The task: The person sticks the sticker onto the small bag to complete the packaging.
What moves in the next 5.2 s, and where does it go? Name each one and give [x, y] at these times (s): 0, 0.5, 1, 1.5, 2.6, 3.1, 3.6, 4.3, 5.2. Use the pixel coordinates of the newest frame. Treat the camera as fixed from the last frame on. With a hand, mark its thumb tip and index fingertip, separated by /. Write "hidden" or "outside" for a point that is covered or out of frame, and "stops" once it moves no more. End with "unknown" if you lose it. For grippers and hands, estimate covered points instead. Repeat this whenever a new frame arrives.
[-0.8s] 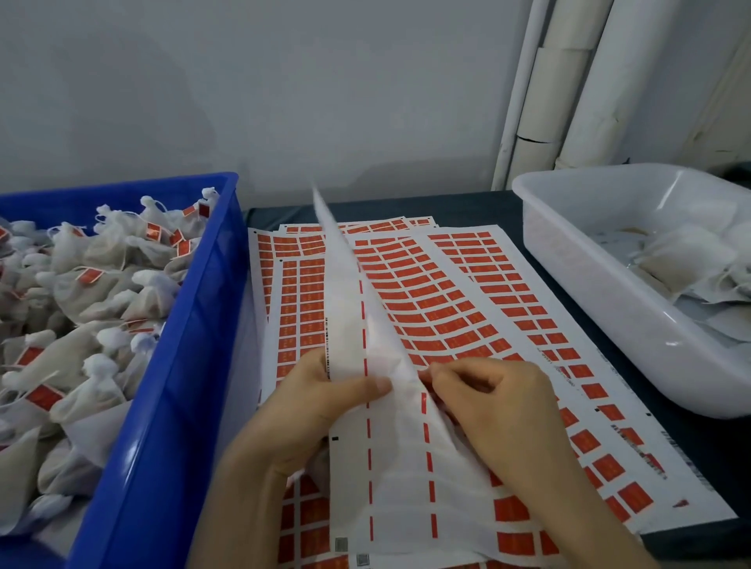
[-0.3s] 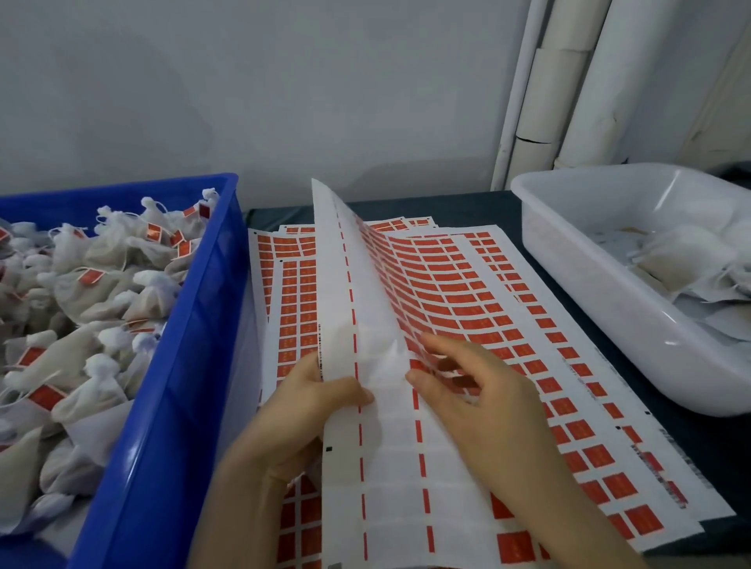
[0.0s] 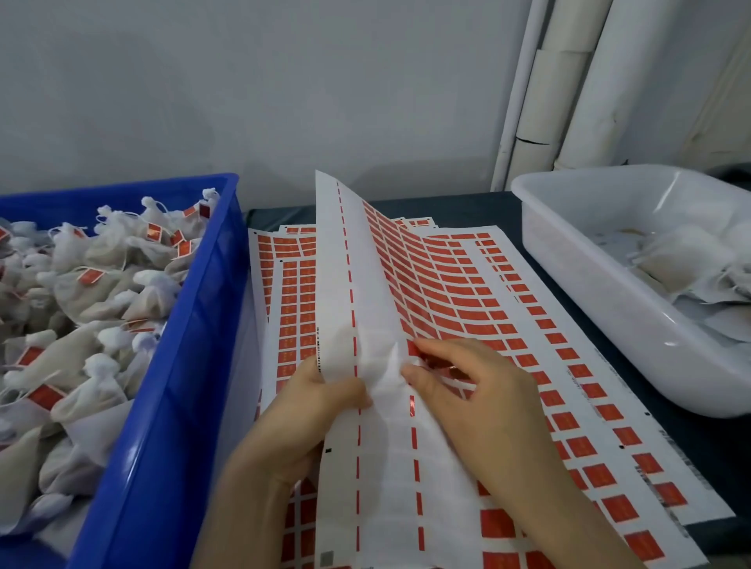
white sheet of red stickers: [422, 370] [418, 360] [424, 361] [422, 360] [430, 374] [422, 370] [409, 344] stops
small red sticker: hidden [422, 353] [425, 355] [423, 356] [437, 346] [478, 340] [468, 320] [426, 274] [468, 266]
small white drawstring bag: hidden hidden hidden hidden hidden hidden [301, 393] [414, 359] [409, 374]
left hand: [371, 395]/[364, 356] [379, 391]/[373, 355] [383, 393]/[372, 358] [383, 388]/[370, 351] [376, 385]/[361, 353] [281, 335]/[301, 345] [277, 251]/[301, 236] [379, 237]/[411, 224] [432, 301]/[436, 305]
right hand: [402, 374]/[404, 328] [401, 374]/[411, 359] [406, 380]/[416, 365] [401, 375]/[403, 359] [445, 332]/[446, 348] [500, 326]/[480, 354] [471, 325]/[474, 327] [417, 272]/[413, 282] [480, 249]/[482, 241]

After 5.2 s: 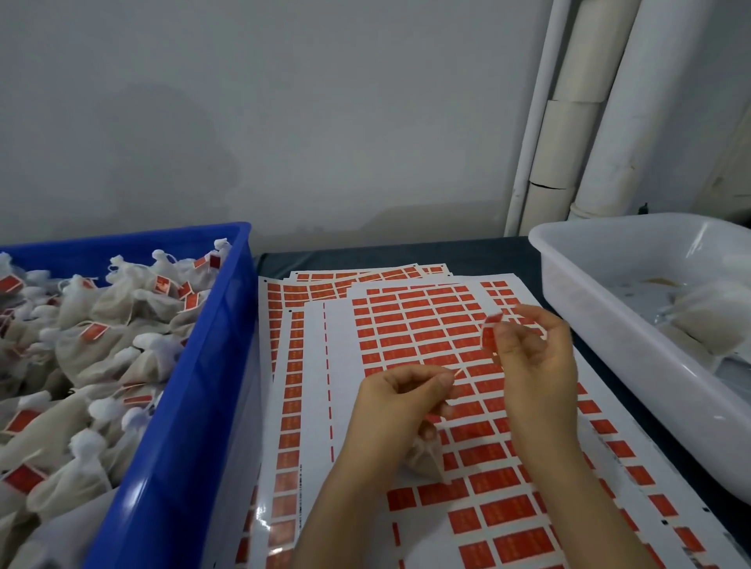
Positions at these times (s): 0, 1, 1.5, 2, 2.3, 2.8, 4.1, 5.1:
small red sticker: [490, 334] [440, 363] [442, 361] [439, 352] [435, 353] [438, 356] [437, 356] [417, 371]
small white drawstring bag: [425, 455] [436, 455] [436, 456] [429, 441] [428, 442] [428, 441] [427, 445] [433, 436]
left hand: [450, 369]/[455, 374] [438, 358]/[455, 355] [435, 351]/[458, 351] [427, 352]/[425, 330] [432, 352]/[429, 343] [432, 357]/[439, 345] [428, 352]/[438, 359] [405, 363]/[412, 371]
right hand: [503, 318]/[505, 307] [447, 361]/[460, 312] [449, 358]/[462, 314] [456, 359]/[453, 343] [456, 358]/[449, 351] [453, 357]/[469, 326] [454, 358]/[463, 334] [422, 371]/[423, 366]

